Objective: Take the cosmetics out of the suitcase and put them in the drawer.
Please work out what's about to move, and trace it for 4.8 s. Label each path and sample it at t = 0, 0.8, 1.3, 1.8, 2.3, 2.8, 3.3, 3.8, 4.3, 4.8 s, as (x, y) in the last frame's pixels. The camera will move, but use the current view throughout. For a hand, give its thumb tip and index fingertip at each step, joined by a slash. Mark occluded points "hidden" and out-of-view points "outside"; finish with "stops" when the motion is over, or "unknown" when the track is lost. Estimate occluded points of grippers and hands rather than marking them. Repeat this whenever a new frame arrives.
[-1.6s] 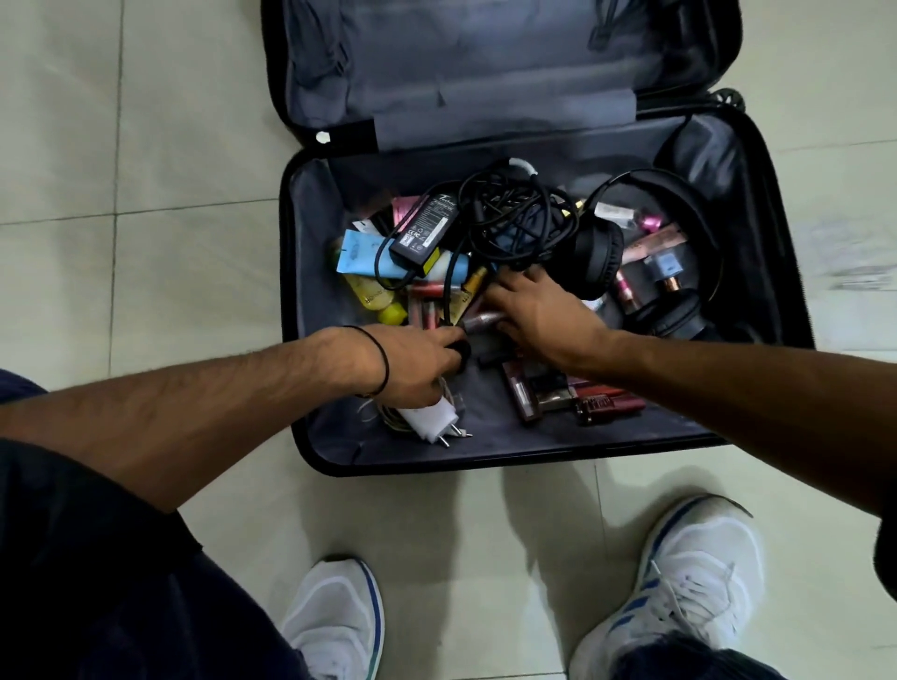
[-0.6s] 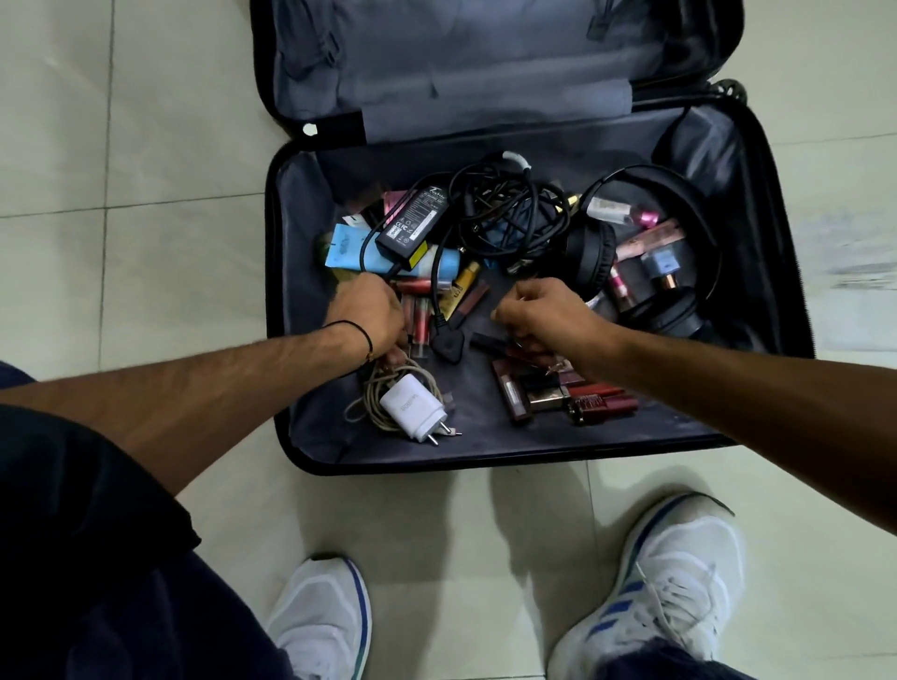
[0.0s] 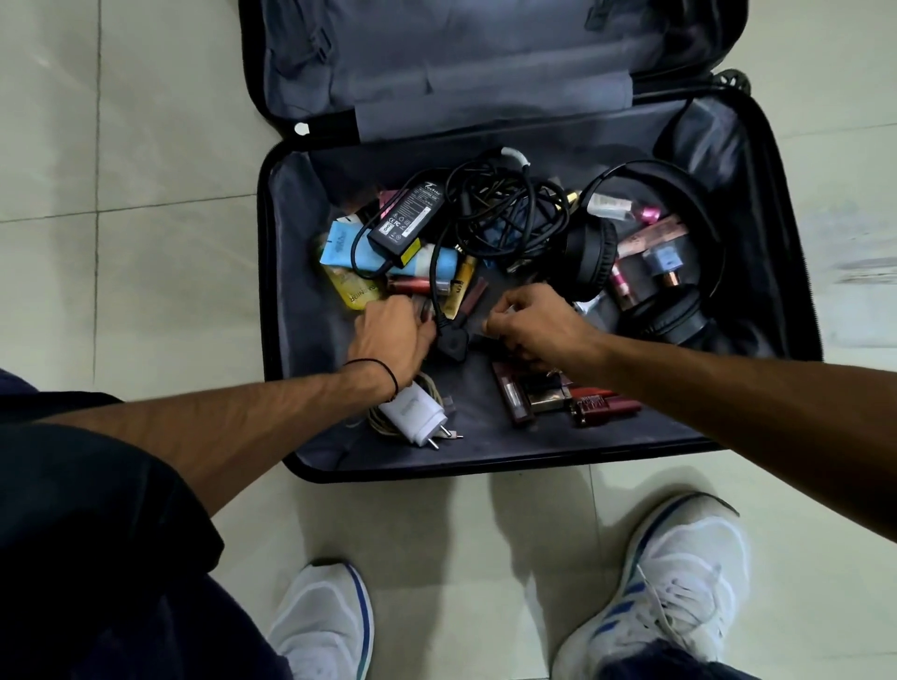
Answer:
nude lipstick with clear cap: hidden hidden hidden hidden hidden (697, 267) (715, 277) hidden hidden hidden
red lipstick with green sticker: (425, 311) (436, 290) (465, 288) (497, 285) (572, 263) (555, 286) (561, 273) (553, 263) (555, 260) (523, 290)
metallic pink lipstick with clear cap: (621, 286) (621, 286) (621, 286) (621, 286) (621, 286) (663, 256) (671, 264) (663, 206) (681, 226) (709, 225)
black headphones: (645, 255) (645, 255) (645, 255) (645, 255) (645, 255) (645, 255) (645, 255) (645, 280) (622, 326) (555, 356)
left hand: (430, 320)/(414, 332) (431, 293)/(421, 297) (423, 309)/(428, 297) (515, 290)/(482, 309) (580, 262)/(572, 290) (561, 290)/(558, 306) (571, 273)/(562, 247) (576, 274)/(568, 246) (575, 273)/(571, 250) (506, 305)/(490, 308)
right hand: (488, 324)/(492, 329) (510, 324)/(515, 330) (523, 332)/(532, 341) (564, 321)/(589, 350) (626, 265)/(646, 259) (660, 236)/(635, 262) (662, 252)/(646, 248) (648, 221)/(677, 212) (667, 251)/(678, 236) (681, 245)/(700, 238)

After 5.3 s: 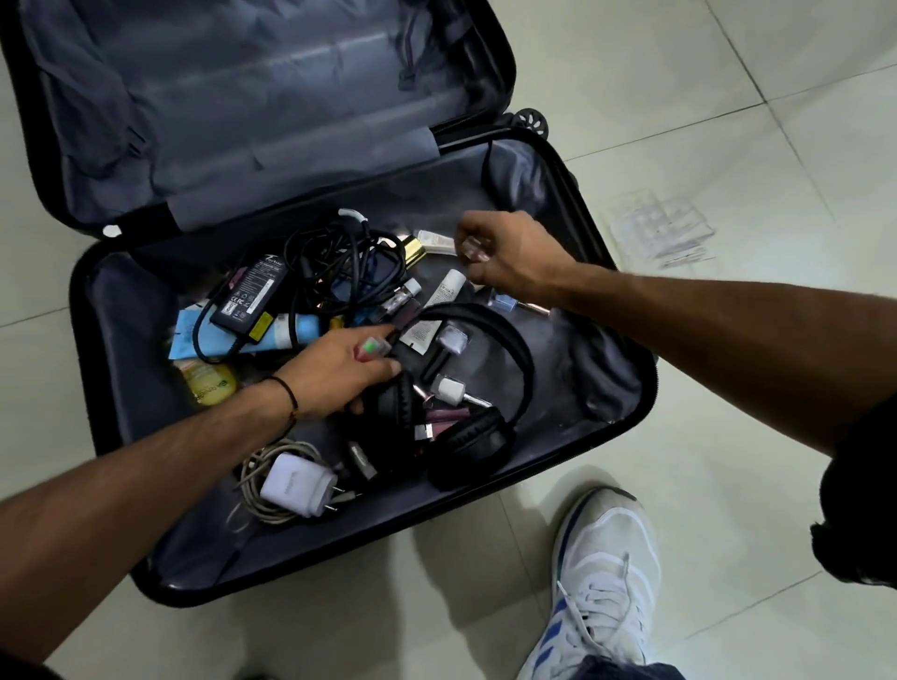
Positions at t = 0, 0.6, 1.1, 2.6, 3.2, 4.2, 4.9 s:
red lipstick with green sticker: (370, 348) (311, 322) (275, 276) (329, 300) (485, 265) (638, 238) (682, 302)
metallic pink lipstick with clear cap: (474, 250) (462, 257) (388, 270) hidden (673, 277) hidden hidden
white lipstick with clear cap: (401, 296) (401, 296) hidden (405, 278) (547, 298) (659, 293) (696, 358)
black headphones: (451, 395) (487, 390) stops
black laptop adapter with cable: (299, 279) (299, 279) (308, 246) (304, 266) stops
clear acrylic organizer: (663, 234) (663, 234) (663, 234) (663, 234) (663, 234) (731, 293) (799, 366)
left hand: (399, 364)/(407, 324) (332, 330)/(337, 336) (300, 284)/(308, 267) (371, 295)/(373, 309) (545, 257)/(550, 281) (693, 247)/(657, 279) (736, 322)/(696, 341)
right hand: (474, 275)/(462, 255) (475, 274)/(470, 268) (391, 292)/(351, 246) (424, 302)/(444, 303) (640, 314)/(652, 302) (671, 337)/(675, 311) (777, 406)/(725, 389)

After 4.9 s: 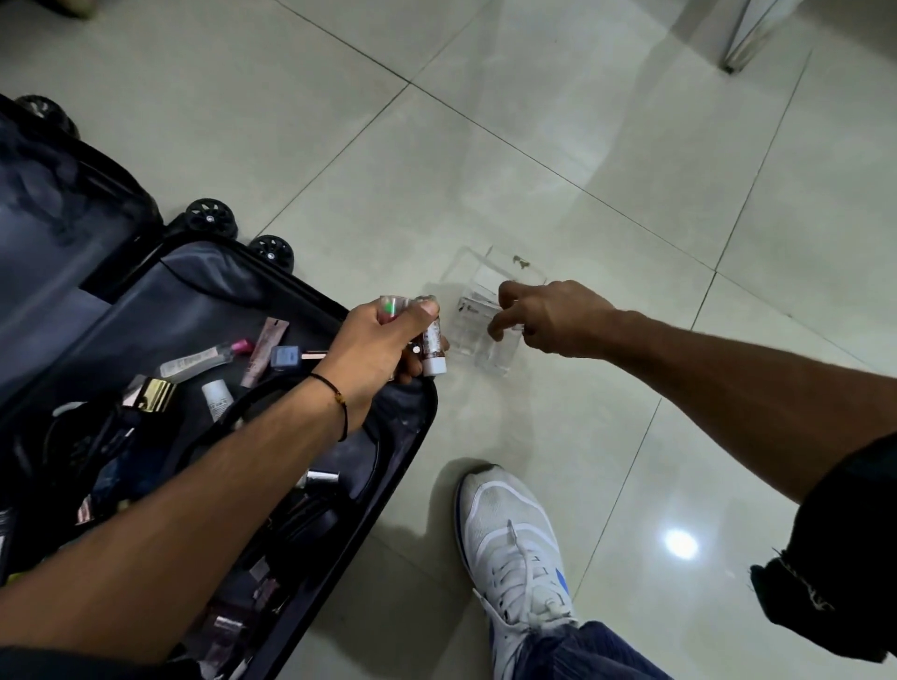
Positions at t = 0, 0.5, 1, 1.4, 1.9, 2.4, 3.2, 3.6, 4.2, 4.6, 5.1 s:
nude lipstick with clear cap: hidden (555, 345) (519, 329) (495, 329) (476, 304) (517, 279) hidden hidden hidden (537, 385) hidden
red lipstick with green sticker: (390, 308) (386, 318) (369, 346) (358, 351) (328, 313) (328, 317) (338, 322) (338, 324) (356, 323) (353, 327) (360, 330)
coral lipstick with clear cap: hidden hidden hidden hidden (345, 304) (344, 308) (355, 314) (357, 314) (373, 317) hidden hidden
metallic pink lipstick with clear cap: hidden (537, 315) (478, 317) (436, 313) (413, 322) (484, 291) (473, 313) (483, 323) stops
white lipstick with clear cap: (432, 344) (429, 352) (415, 363) (411, 365) (376, 350) (376, 354) (389, 358) (391, 359) (434, 343) (492, 318) (520, 297)
clear acrylic organizer: (488, 311) (507, 348) stops
left hand: (431, 302)/(429, 326) (431, 314)/(432, 330) (412, 323)/(420, 339) (418, 327)/(425, 337) (388, 304)/(390, 319) (384, 305)/(382, 322) (390, 311)/(399, 329) (393, 311)/(401, 327) (420, 306)/(420, 318) (398, 300)/(415, 327) (410, 309)/(419, 333)
right hand: (535, 324)/(498, 333) (507, 275)/(528, 307) (481, 269)/(467, 289) (452, 281)/(449, 271) (440, 323)/(435, 314) (487, 297)/(495, 281) (475, 314)/(484, 305) (476, 290)/(507, 291) (439, 374)/(438, 340) (485, 351)/(487, 316) (512, 311)/(524, 289)

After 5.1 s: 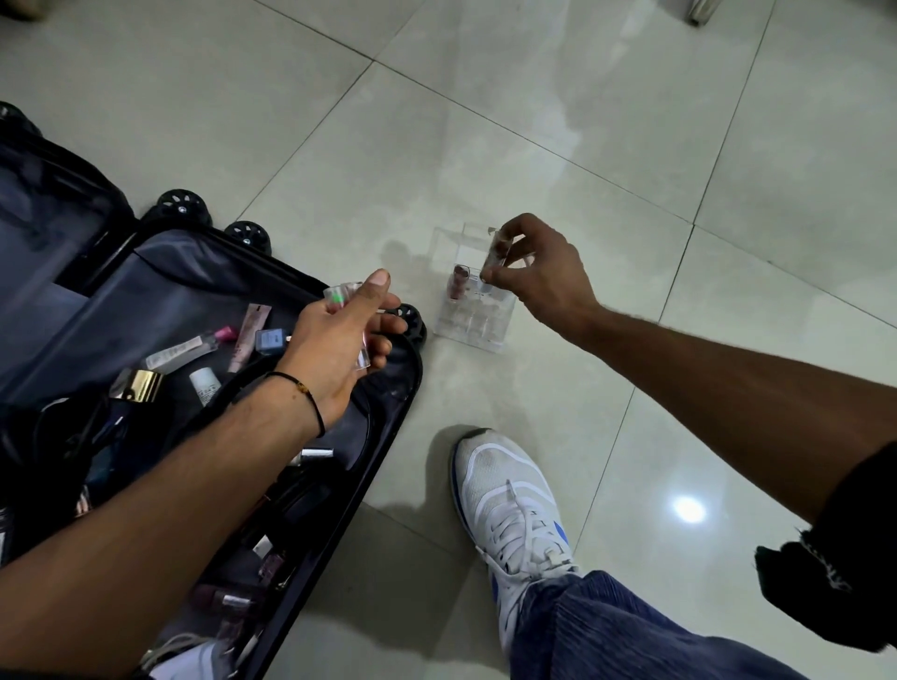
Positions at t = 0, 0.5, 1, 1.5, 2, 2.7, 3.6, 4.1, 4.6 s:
red lipstick with green sticker: (336, 299) (335, 299) (384, 328) (358, 329) (346, 323) (341, 304) (370, 346) (392, 332) (415, 319)
coral lipstick with clear cap: hidden hidden (412, 314) (431, 305) (480, 284) (423, 306) (509, 284) (498, 289) (496, 295)
white lipstick with clear cap: (495, 257) (483, 289) stops
left hand: (383, 272)/(397, 300) (380, 276)/(396, 300) (430, 345)/(441, 323) (410, 345)/(415, 321) (402, 324)/(408, 314) (396, 296)/(405, 300) (391, 294)/(400, 313) (402, 305)/(417, 310) (427, 332)/(435, 320)
right hand: (488, 272)/(499, 249) (475, 304)/(488, 285) (465, 270)/(462, 288) (462, 274)/(453, 284) (517, 265)/(503, 275) (456, 325)/(452, 312) (511, 270)/(529, 256) (501, 284)/(510, 270) (515, 282)/(513, 269)

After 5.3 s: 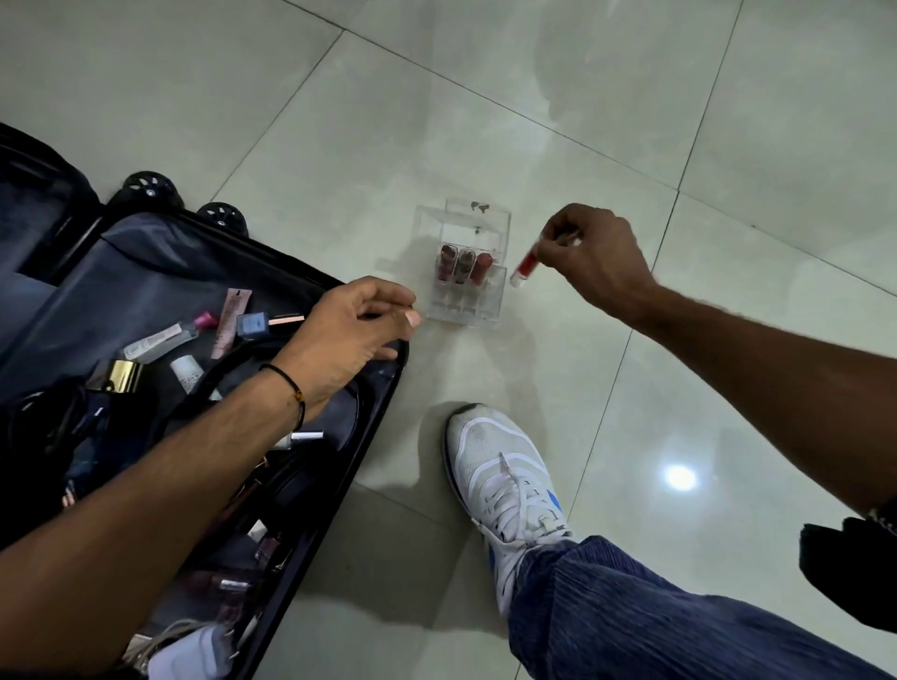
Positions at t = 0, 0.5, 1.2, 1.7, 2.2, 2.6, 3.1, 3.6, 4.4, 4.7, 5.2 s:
nude lipstick with clear cap: hidden hidden (530, 265) (456, 262) (444, 283) (440, 280) hidden hidden hidden hidden hidden
red lipstick with green sticker: (527, 264) (499, 270) (495, 275) (495, 275) hidden hidden hidden hidden hidden hidden hidden
left hand: (416, 316)/(415, 302) (415, 313)/(417, 305) (413, 310)/(417, 305) (402, 309)/(407, 304) (392, 309)/(401, 306) (386, 306)/(395, 303) (230, 361)/(245, 356) (90, 585)/(106, 595) outside/(134, 654) (97, 633)/(108, 650) (154, 590)/(130, 599)
right hand: (544, 251)/(545, 249) (501, 267)/(507, 262) (530, 252)/(525, 243) (480, 255)/(470, 237) (458, 280)/(448, 272) (469, 257)/(443, 236) (261, 320)/(239, 322) (182, 539)/(181, 543) (125, 541)/(106, 550) (170, 525)/(134, 534) (202, 531)/(202, 500)

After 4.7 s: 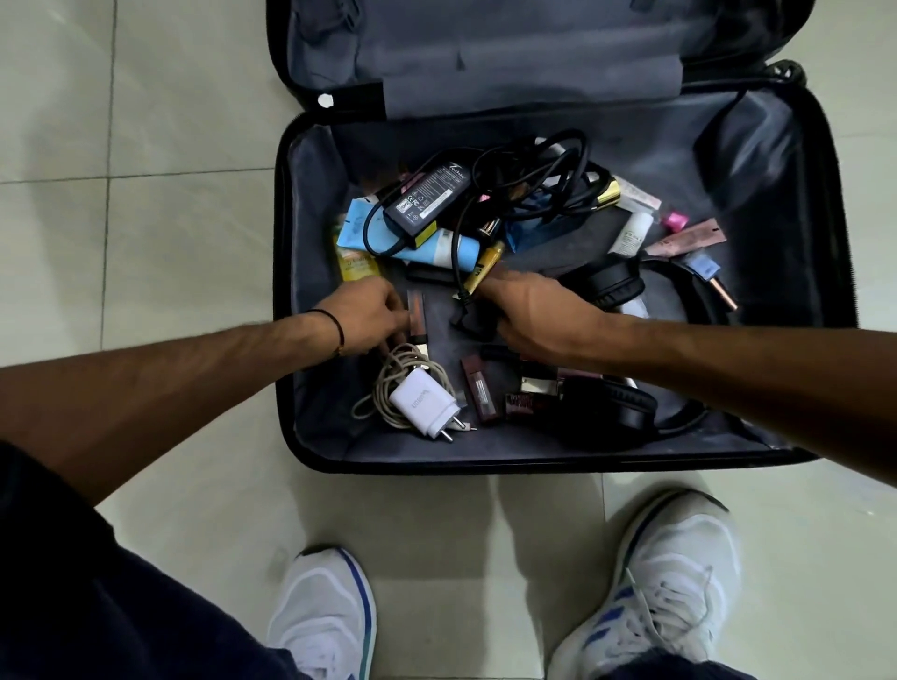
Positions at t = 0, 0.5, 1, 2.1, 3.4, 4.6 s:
white charger with coiled cable: (421, 400) (421, 400) (400, 400) (368, 305) (418, 376) (421, 364)
red lipstick with clear cap: hidden hidden hidden (494, 369) (557, 347) (613, 214)
bright pink lipstick with silver base: hidden hidden (450, 406) (450, 406) (505, 348) (564, 263)
left hand: (414, 317)/(407, 332) (477, 345)/(468, 335) (404, 415)/(424, 384) (393, 320)/(398, 301) (428, 393)/(449, 360) (448, 248)/(432, 163)
right hand: (509, 317)/(480, 291) (531, 352)/(544, 331) (552, 373)/(556, 349) (479, 374)/(503, 385) (504, 369)/(486, 336) (558, 229)/(562, 228)

